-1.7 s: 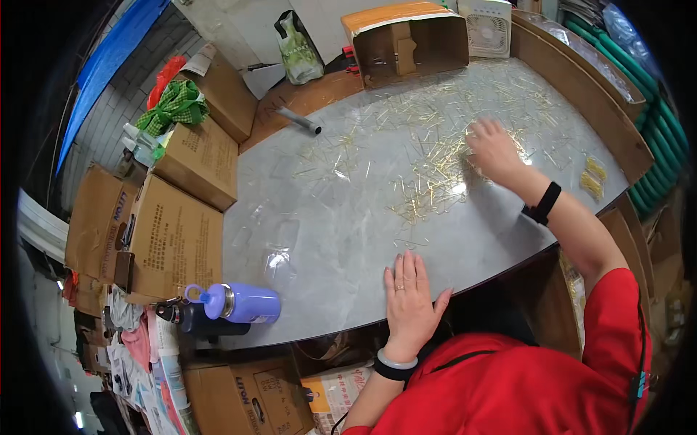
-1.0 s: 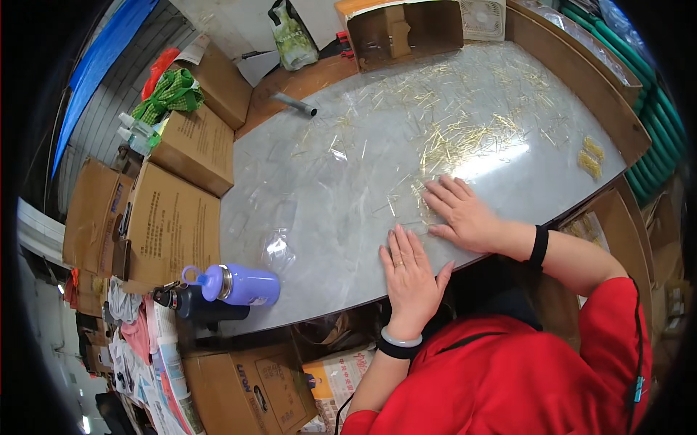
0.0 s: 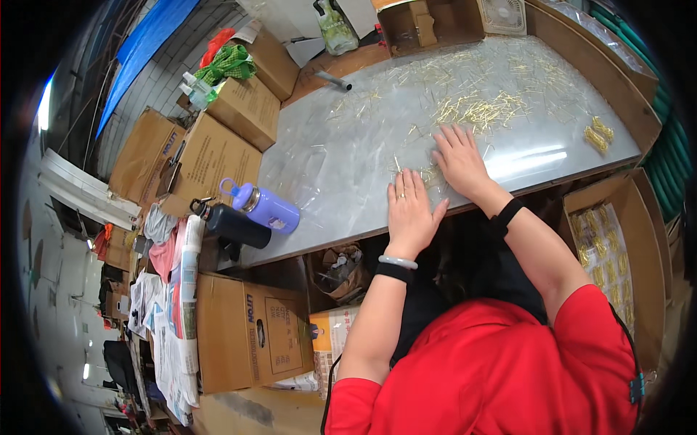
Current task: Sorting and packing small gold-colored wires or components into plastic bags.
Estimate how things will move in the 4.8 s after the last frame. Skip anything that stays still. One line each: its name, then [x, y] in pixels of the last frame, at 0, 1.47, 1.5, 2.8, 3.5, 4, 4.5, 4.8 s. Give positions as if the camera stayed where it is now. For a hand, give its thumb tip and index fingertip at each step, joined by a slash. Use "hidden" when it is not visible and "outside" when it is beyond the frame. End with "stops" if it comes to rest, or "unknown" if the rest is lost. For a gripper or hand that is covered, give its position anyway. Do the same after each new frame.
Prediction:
bunch of gold wires: [427, 181] [421, 180] [423, 181] [422, 182] [427, 199] [426, 196] [433, 195] [425, 193]
left hand: [445, 201]/[412, 172] [436, 196]/[408, 169] [436, 196]/[408, 169] [432, 204]/[406, 171] [431, 208]/[411, 179] [430, 209]/[412, 182] [430, 209]/[424, 183] [431, 205]/[401, 176]
right hand: [437, 151]/[438, 133] [435, 185]/[427, 174] [435, 186]/[428, 174] [434, 192]/[424, 188] [430, 189]/[422, 174] [433, 194]/[421, 182] [411, 160]/[402, 157] [418, 167]/[409, 168]

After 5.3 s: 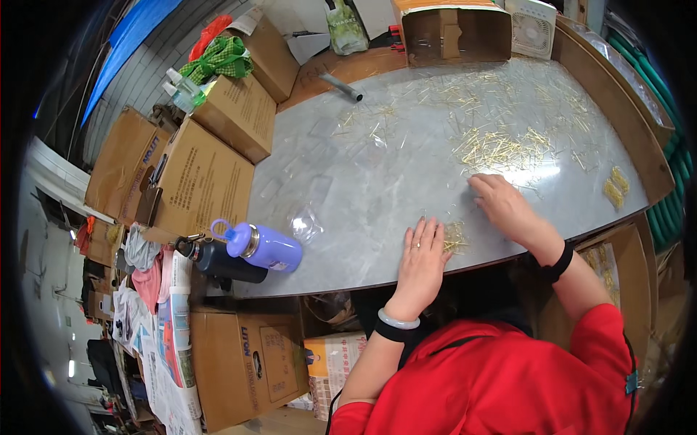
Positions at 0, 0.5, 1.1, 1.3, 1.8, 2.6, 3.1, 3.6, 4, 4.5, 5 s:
bunch of gold wires: [453, 236] [456, 238] [457, 231] [459, 229] [459, 234] [453, 242] [448, 243] [449, 252] [464, 238] stops
left hand: [450, 255]/[439, 223] [448, 254]/[440, 222] [456, 247]/[451, 219] [460, 247]/[451, 219] [456, 251]/[446, 219] [447, 259]/[446, 223] [445, 255]/[431, 210] [445, 265]/[443, 222] [461, 266]/[449, 219] [458, 253]/[452, 219] [451, 251]/[450, 222]
right hand: [476, 207]/[468, 184] [473, 224]/[473, 200] [469, 226]/[462, 211] [464, 204]/[465, 195] [476, 225]/[472, 218] [465, 257]/[465, 233] [454, 260]/[447, 226] [457, 267]/[446, 236] [473, 262]/[467, 208] [491, 240]/[479, 227] [471, 257]/[462, 223]

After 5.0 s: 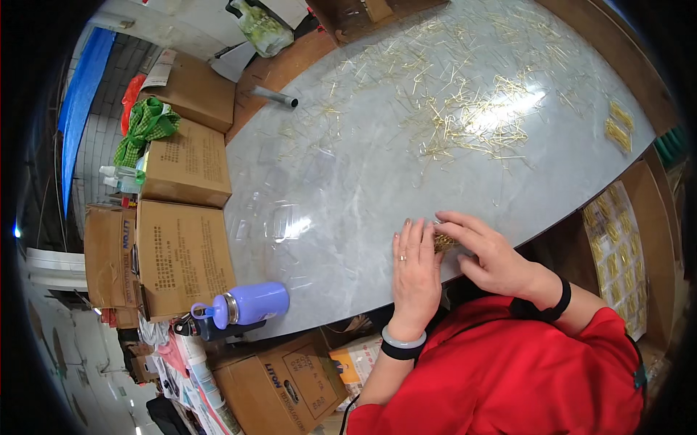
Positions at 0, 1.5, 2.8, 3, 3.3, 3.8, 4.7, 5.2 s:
bunch of gold wires: [443, 241] [433, 249] [424, 239] [434, 224] [429, 226] [432, 225] [445, 224] [438, 230]
clear plastic tray: hidden hidden hidden hidden hidden hidden [407, 293] [420, 259]
empty clear plastic tray: hidden hidden [277, 264] [277, 264] [270, 255] [305, 263] stops
left hand: [438, 252]/[428, 223] [423, 261]/[416, 227] [406, 264]/[392, 228] [307, 243]/[281, 224] [296, 218]/[270, 216] [350, 237]/[356, 215] [376, 288]/[383, 286] [400, 261]/[410, 263]
right hand: [460, 259]/[439, 227] [450, 262]/[429, 232] [457, 242]/[437, 228] [462, 222]/[447, 212] [455, 224]/[442, 215] [460, 226]/[442, 213] [464, 235]/[444, 197] [463, 243]/[444, 223]

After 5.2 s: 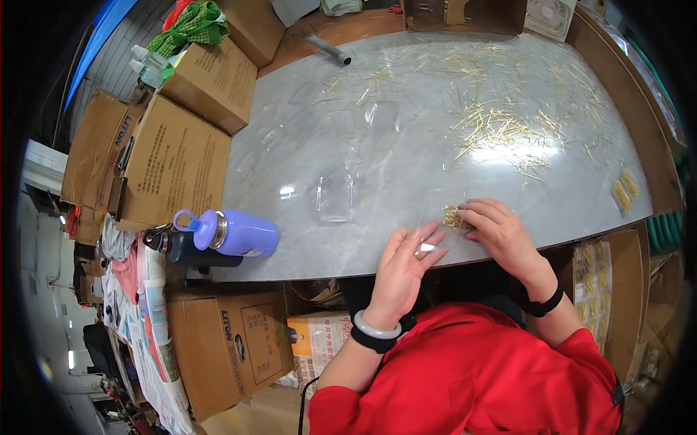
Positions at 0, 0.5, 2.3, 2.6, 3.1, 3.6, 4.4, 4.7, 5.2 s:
bunch of gold wires: [453, 217] [441, 240] [464, 237] [463, 238] [461, 240] [458, 240] [461, 230] [410, 214] [393, 206]
clear plastic tray: [431, 237] [446, 287] [465, 238] [464, 238] [463, 240] [458, 240] [462, 229] [410, 215] [392, 208]
bunch of gold wires: hidden hidden hidden hidden hidden hidden [490, 138] [468, 156] [474, 174]
left hand: [412, 233]/[421, 238] [418, 275]/[426, 276] [461, 262]/[446, 220] [462, 263]/[445, 228] [462, 263]/[444, 228] [449, 263]/[443, 227] [456, 257]/[439, 214] [413, 240]/[386, 204] [400, 230]/[370, 203]
right hand: [470, 237]/[462, 212] [468, 246]/[452, 233] [489, 226]/[488, 206] [483, 224]/[483, 210] [480, 234]/[484, 219] [461, 250]/[466, 228] [501, 155]/[487, 140] [483, 157]/[459, 147] [494, 162]/[479, 149]

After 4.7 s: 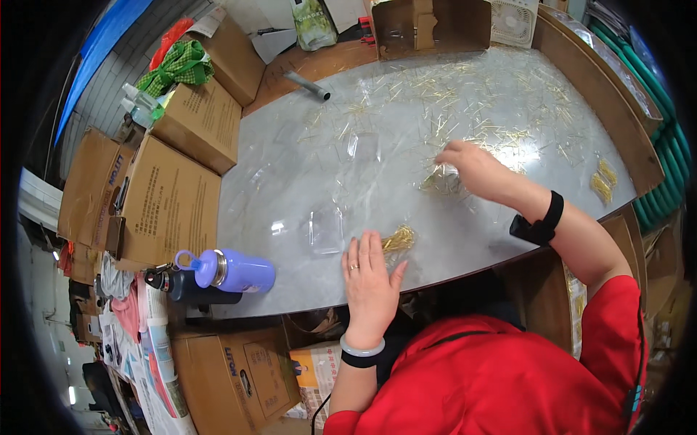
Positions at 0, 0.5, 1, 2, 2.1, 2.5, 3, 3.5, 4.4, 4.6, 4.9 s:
bunch of gold wires: [397, 239] [380, 233] [372, 233] stops
clear plastic tray: [397, 240] [380, 235] [372, 235] stops
bunch of gold wires: [446, 176] [455, 192] [460, 206] [460, 226] [457, 227] [452, 235] [443, 243] [457, 241] stops
left hand: [404, 264]/[374, 233] [390, 255]/[359, 233] [462, 262]/[453, 231] [466, 256]/[434, 219] [462, 255]/[430, 221] [446, 263]/[440, 235] [441, 265]/[435, 227] [457, 263]/[452, 230] [463, 264]/[449, 227] [459, 261]/[450, 230] [460, 260]/[454, 232]
right hand: [461, 176]/[437, 169] [472, 178]/[456, 168] [493, 194]/[478, 181] [479, 232]/[478, 220] [483, 228]/[483, 218] [461, 266]/[468, 233] [469, 254]/[454, 237] [478, 245]/[466, 230] [467, 246]/[461, 230] [474, 227]/[470, 211] [485, 199]/[478, 178]

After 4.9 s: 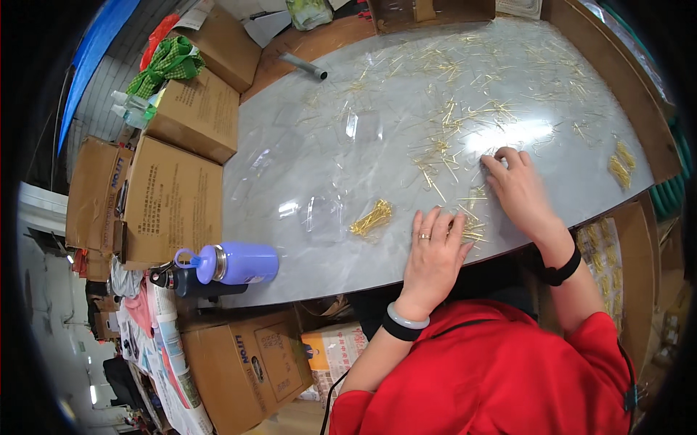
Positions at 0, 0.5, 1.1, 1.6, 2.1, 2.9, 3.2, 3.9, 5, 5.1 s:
bunch of gold wires: [470, 226] [469, 228] [456, 236] [457, 234] [450, 236] [463, 237] [468, 234] stops
left hand: [468, 246]/[461, 216] [466, 247]/[456, 210] [445, 259]/[435, 218] [452, 249]/[445, 212] [452, 257]/[441, 224] [460, 249]/[458, 211] [464, 249]/[458, 218] [456, 251]/[454, 211] stops
right hand: [495, 180]/[486, 157] [496, 211]/[484, 190] [470, 257]/[473, 209] [464, 257]/[460, 216] [471, 254]/[459, 223] [463, 261]/[461, 207] [489, 242]/[474, 211] [483, 233]/[472, 202] [481, 243]/[475, 201] [486, 247]/[477, 209]

